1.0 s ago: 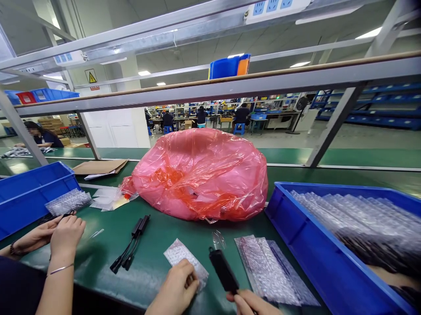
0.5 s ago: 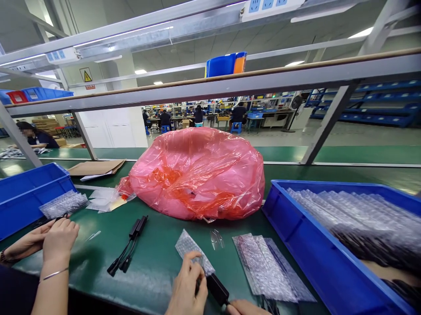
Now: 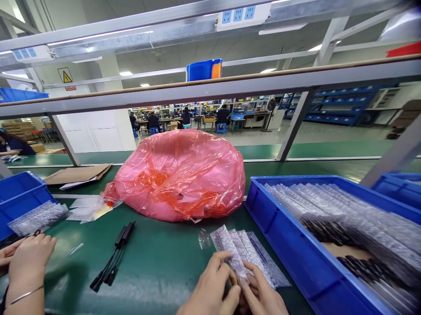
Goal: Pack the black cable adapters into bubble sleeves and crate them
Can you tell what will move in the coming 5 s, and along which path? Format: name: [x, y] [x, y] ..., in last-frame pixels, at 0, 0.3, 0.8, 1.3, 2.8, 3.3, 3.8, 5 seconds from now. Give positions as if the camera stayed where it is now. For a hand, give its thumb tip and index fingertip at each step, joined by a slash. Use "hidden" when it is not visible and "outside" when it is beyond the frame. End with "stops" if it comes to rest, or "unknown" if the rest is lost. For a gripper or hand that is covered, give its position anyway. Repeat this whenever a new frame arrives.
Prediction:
small stack of bubble-sleeved adapters: [260, 258] [247, 258] [243, 254] [235, 252] [401, 241] [383, 238] hidden hidden
black cable adapter: [128, 233] [128, 233] [128, 233] [128, 233] hidden [133, 223] [128, 230] [130, 233]
left hand: [235, 289]/[240, 284] [221, 249]/[222, 249] [219, 251]/[223, 246] [217, 252]/[222, 241] [200, 220]/[201, 216] [134, 222]/[132, 219] [131, 225]/[128, 224] [133, 230]/[130, 227]

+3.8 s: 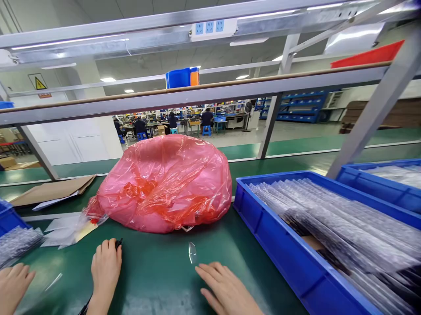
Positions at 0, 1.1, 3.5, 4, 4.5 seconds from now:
black cable adapter: [115, 251] [117, 254] outside outside outside
left hand: [118, 245]/[115, 244] [121, 251]/[118, 246] outside/[204, 278] outside/[206, 280] outside/[197, 276]
right hand: [202, 292]/[192, 268] [193, 228]/[195, 228] unknown

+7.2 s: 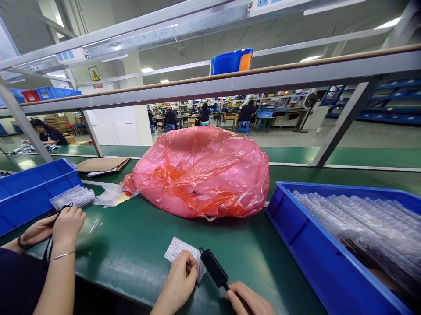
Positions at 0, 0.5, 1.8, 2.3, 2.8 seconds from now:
bubble wrap sleeve: [184, 258] [202, 255] outside [382, 244] [371, 242]
left hand: [195, 265]/[196, 270] [215, 283]/[221, 283] unknown

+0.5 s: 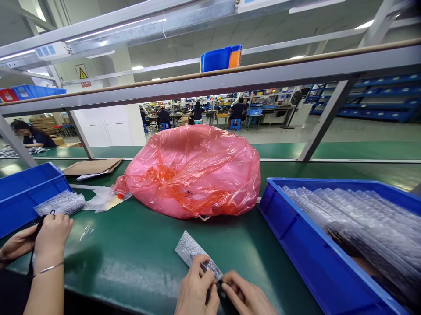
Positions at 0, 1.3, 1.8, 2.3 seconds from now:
bubble wrap sleeve: [197, 256] outside [365, 235] [356, 234]
right hand: [223, 281]/[222, 279] outside [350, 239]/[362, 237] [358, 251]/[367, 250]

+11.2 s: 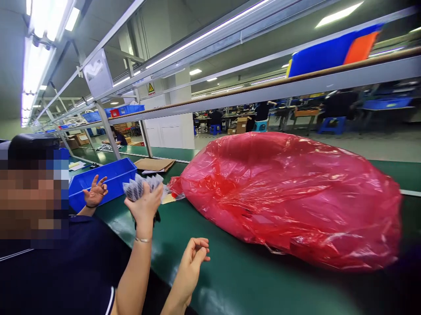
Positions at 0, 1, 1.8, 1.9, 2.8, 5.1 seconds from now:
bunch of bubble-sleeved adapters: hidden [293, 300] [292, 286] [292, 286] [267, 255] hidden
left hand: [169, 199]/[170, 192] [294, 293]/[302, 303] [193, 225]/[192, 229] [216, 239]/[216, 240] [263, 271]/[275, 273] outside

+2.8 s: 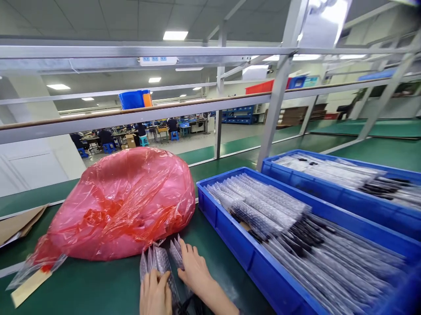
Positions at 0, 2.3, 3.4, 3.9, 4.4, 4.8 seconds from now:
bunch of bubble-sleeved adapters: [162, 262] hidden [257, 224] [271, 216] [279, 222] [256, 220]
left hand: [162, 282]/[170, 273] [238, 218]/[236, 225] [174, 253]/[184, 261] [241, 195]/[248, 199] [233, 214]/[235, 214] [237, 214]/[238, 214]

